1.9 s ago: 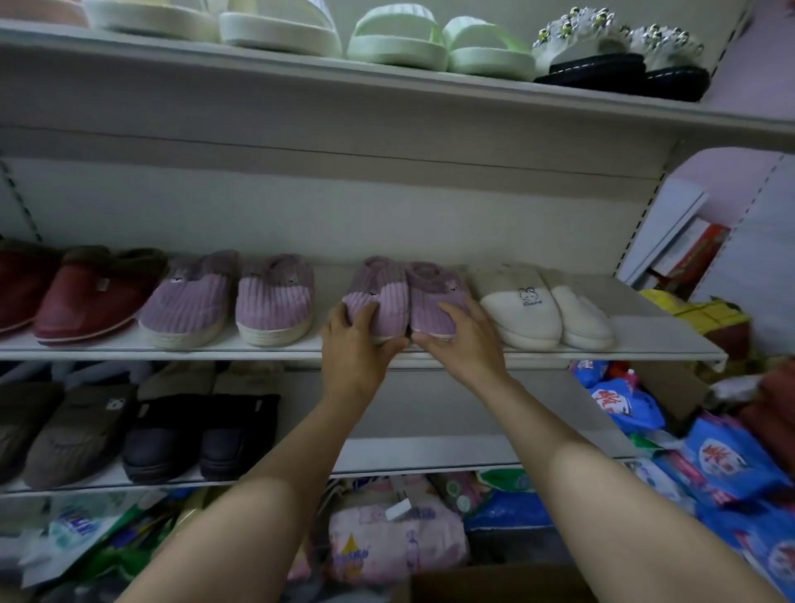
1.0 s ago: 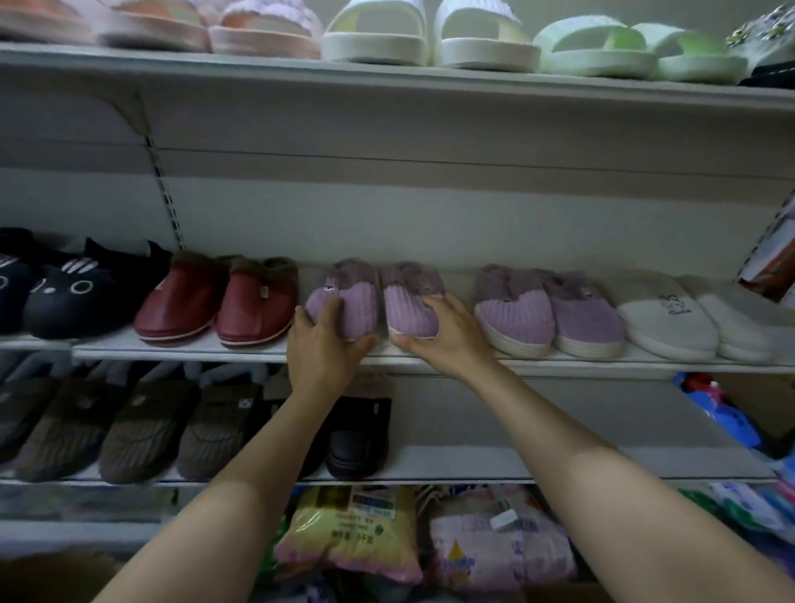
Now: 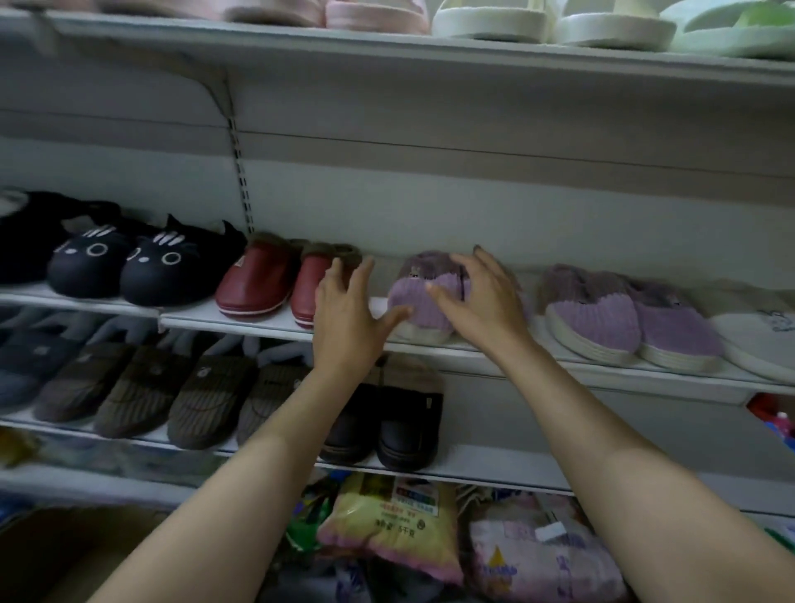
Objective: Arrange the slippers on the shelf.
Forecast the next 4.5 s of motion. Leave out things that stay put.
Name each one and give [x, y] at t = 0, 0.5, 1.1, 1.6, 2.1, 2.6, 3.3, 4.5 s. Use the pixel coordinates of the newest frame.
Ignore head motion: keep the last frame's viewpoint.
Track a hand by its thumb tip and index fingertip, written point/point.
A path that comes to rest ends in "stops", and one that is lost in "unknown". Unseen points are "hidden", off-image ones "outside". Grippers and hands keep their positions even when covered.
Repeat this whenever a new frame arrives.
red leather slipper: [257, 277] [264, 272] [274, 278] [282, 277] [267, 277] stops
black cat-face slipper: [93, 259] [93, 259] [93, 259] [93, 259] [93, 259] [106, 252] [127, 255] [111, 254]
black cat-face slipper: [178, 264] [178, 264] [178, 264] [178, 264] [178, 264] [164, 255] [186, 258] [180, 260]
left hand: [406, 308]/[365, 261] [279, 311]/[246, 256] [286, 323]/[257, 268] [297, 323]/[267, 265] [189, 273]/[152, 226] [109, 285]/[79, 230] [134, 291]/[107, 239] [126, 287]/[98, 234]
right hand: [430, 287]/[453, 258] [283, 313]/[334, 268] [293, 317]/[334, 284] [306, 315]/[340, 272] [219, 269]/[261, 234] [118, 285]/[180, 239] [149, 289]/[207, 242] [153, 291]/[208, 245]

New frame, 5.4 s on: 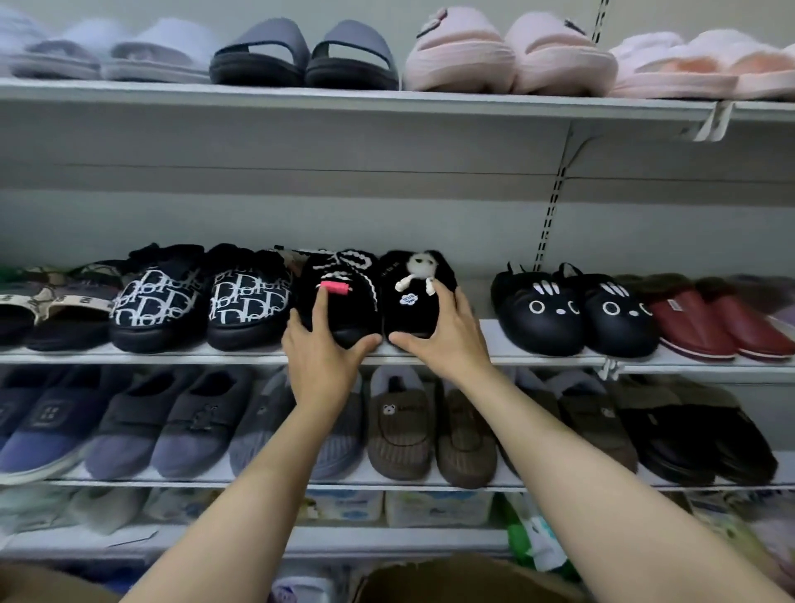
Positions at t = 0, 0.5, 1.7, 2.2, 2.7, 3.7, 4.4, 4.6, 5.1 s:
black fuzzy slipper with pink tag and bow: [339, 296] [347, 295] [373, 300] stops
black fuzzy slipper with bear doll: [417, 292] [423, 295] [469, 299] stops
black slipper with white lettering: [159, 300] [159, 300] [152, 290] [166, 292] [190, 298] [209, 298] stops
black slipper with white lettering: [248, 298] [248, 298] [240, 296] [248, 291] [268, 296] [279, 300] stops
beige patterned slide with black sole: [15, 308] [15, 308] [15, 308] [15, 308] [15, 308] [20, 296] [32, 302] [43, 304] [45, 305]
beige patterned slide with black sole: [75, 308] [75, 308] [75, 308] [75, 308] [75, 308] [61, 305] [87, 301] [98, 304] [106, 306]
left hand: [377, 332]/[319, 284] [384, 335]/[329, 288] [191, 317]/[137, 278] [186, 336]/[136, 283] [212, 343]/[158, 288] [16, 312]/outside [25, 343]/[4, 302] [34, 347]/[15, 306] [46, 344]/[22, 303]
right hand: [392, 334]/[435, 279] [398, 339]/[442, 282] [218, 316]/[261, 270] [204, 336]/[252, 280] [224, 342]/[270, 284] [25, 313]/[77, 265] [20, 346]/[91, 285] [35, 348]/[101, 287] [44, 347]/[111, 287]

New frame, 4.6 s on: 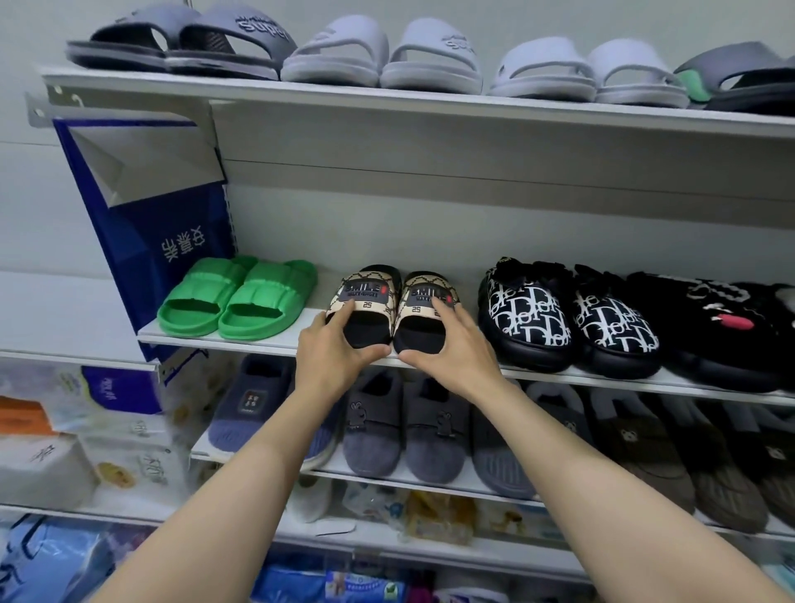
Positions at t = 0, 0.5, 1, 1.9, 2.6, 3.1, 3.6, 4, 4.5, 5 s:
beige patterned slide with black sole: [425, 311] [431, 313] [432, 305] [440, 318] stops
green rubber slide: [204, 296] [204, 296] [204, 296] [203, 290] [221, 294] [215, 294] [218, 304] stops
green rubber slide: [267, 300] [267, 300] [267, 300] [262, 293] [278, 300] [272, 301] [277, 313] stops
blue knit slipper with white sole: [323, 438] [323, 438] [323, 438] [323, 438] [323, 438] [323, 438] [323, 438] [323, 438] [323, 438] [307, 407]
left hand: [390, 350]/[350, 306] [399, 348]/[356, 304] [389, 340]/[343, 298] [214, 332]/[194, 282] [231, 340]/[210, 284] [221, 341]/[203, 283] [173, 360]/[154, 295] [165, 472]/[145, 391] [206, 467]/[190, 418] [244, 465]/[225, 421]
right hand: [399, 352]/[435, 295] [403, 351]/[444, 296] [400, 327]/[439, 289] [214, 330]/[269, 281] [232, 338]/[285, 285] [240, 332]/[281, 292] [216, 354]/[262, 302] [191, 469]/[248, 380] [254, 475]/[291, 426] [272, 467]/[317, 422]

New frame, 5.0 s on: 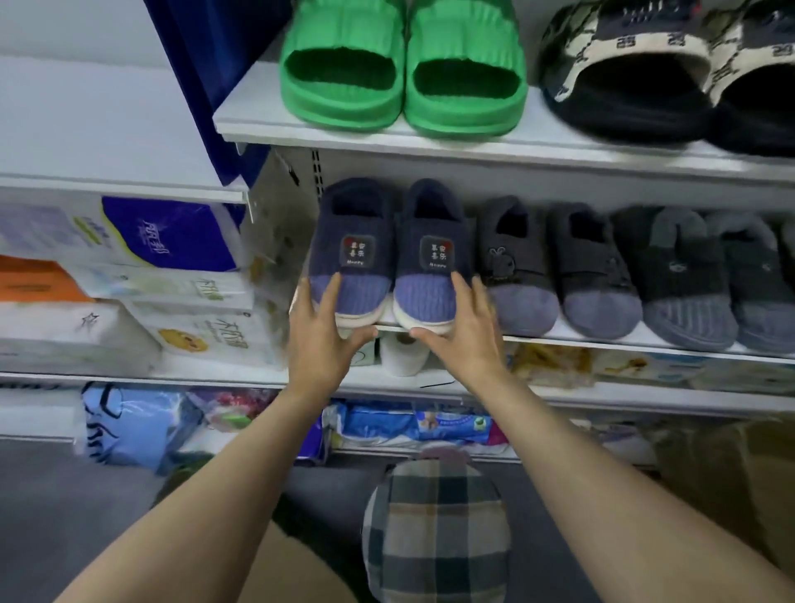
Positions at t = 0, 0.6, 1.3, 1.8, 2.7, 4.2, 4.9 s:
gray plush rabbit slipper: [515, 266] [515, 266] [526, 261] [519, 262] [521, 268] [552, 272] [552, 272]
gray plush rabbit slipper: [594, 270] [594, 270] [589, 262] [585, 268] [574, 275] stops
gray ribbed bear slipper: [755, 281] [755, 281] [755, 281] [755, 281] [755, 281] [733, 277] [736, 280]
left hand: [376, 329]/[333, 277] [374, 319]/[333, 272] [556, 321]/[505, 272] [555, 326]/[501, 280] [559, 328]/[502, 283] [728, 339]/[661, 294] outside
right hand: [414, 331]/[458, 274] [398, 324]/[453, 269] [576, 307]/[622, 275] [570, 328]/[612, 284] [561, 334]/[601, 289] [723, 334]/[764, 291] outside

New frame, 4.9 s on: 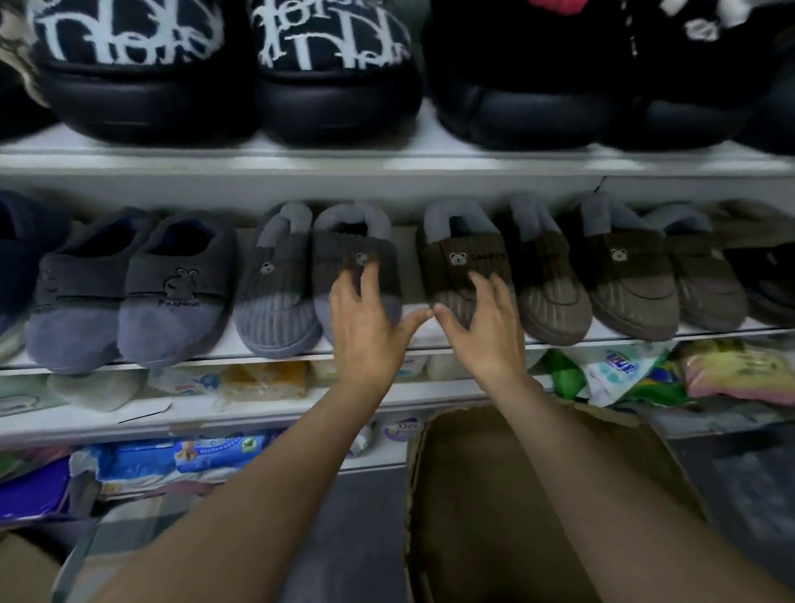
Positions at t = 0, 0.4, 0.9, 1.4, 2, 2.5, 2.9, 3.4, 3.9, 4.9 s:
brown ribbed bear slipper: [466, 259] [472, 266] [460, 272] [453, 271] stops
brown ribbed bear slipper: [547, 271] [548, 266] [533, 270] [524, 270] [532, 275] stops
brown ribbed bear slipper: [627, 267] [627, 267] [627, 267] [627, 267] [627, 267] [618, 266] [614, 264] [593, 266] [605, 260] [620, 268]
brown ribbed bear slipper: [699, 267] [699, 267] [699, 267] [699, 267] [699, 267] [701, 266] [694, 266] [671, 270] stops
left hand: [426, 305]/[370, 257] [524, 328]/[469, 280] [504, 340]/[453, 291] [499, 335]/[443, 293] [566, 311]/[514, 268] [692, 333]/[637, 284] [675, 330]/[629, 285] [650, 330]/[601, 284] [661, 318]/[614, 273] outside/[768, 273]
right hand: [441, 303]/[476, 268] [538, 327]/[579, 280] [516, 334]/[557, 287] [504, 334]/[548, 284] [588, 291]/[612, 257] [695, 319]/[728, 276] [687, 323]/[718, 279] [665, 326]/[697, 282] [682, 315]/[712, 276] outside

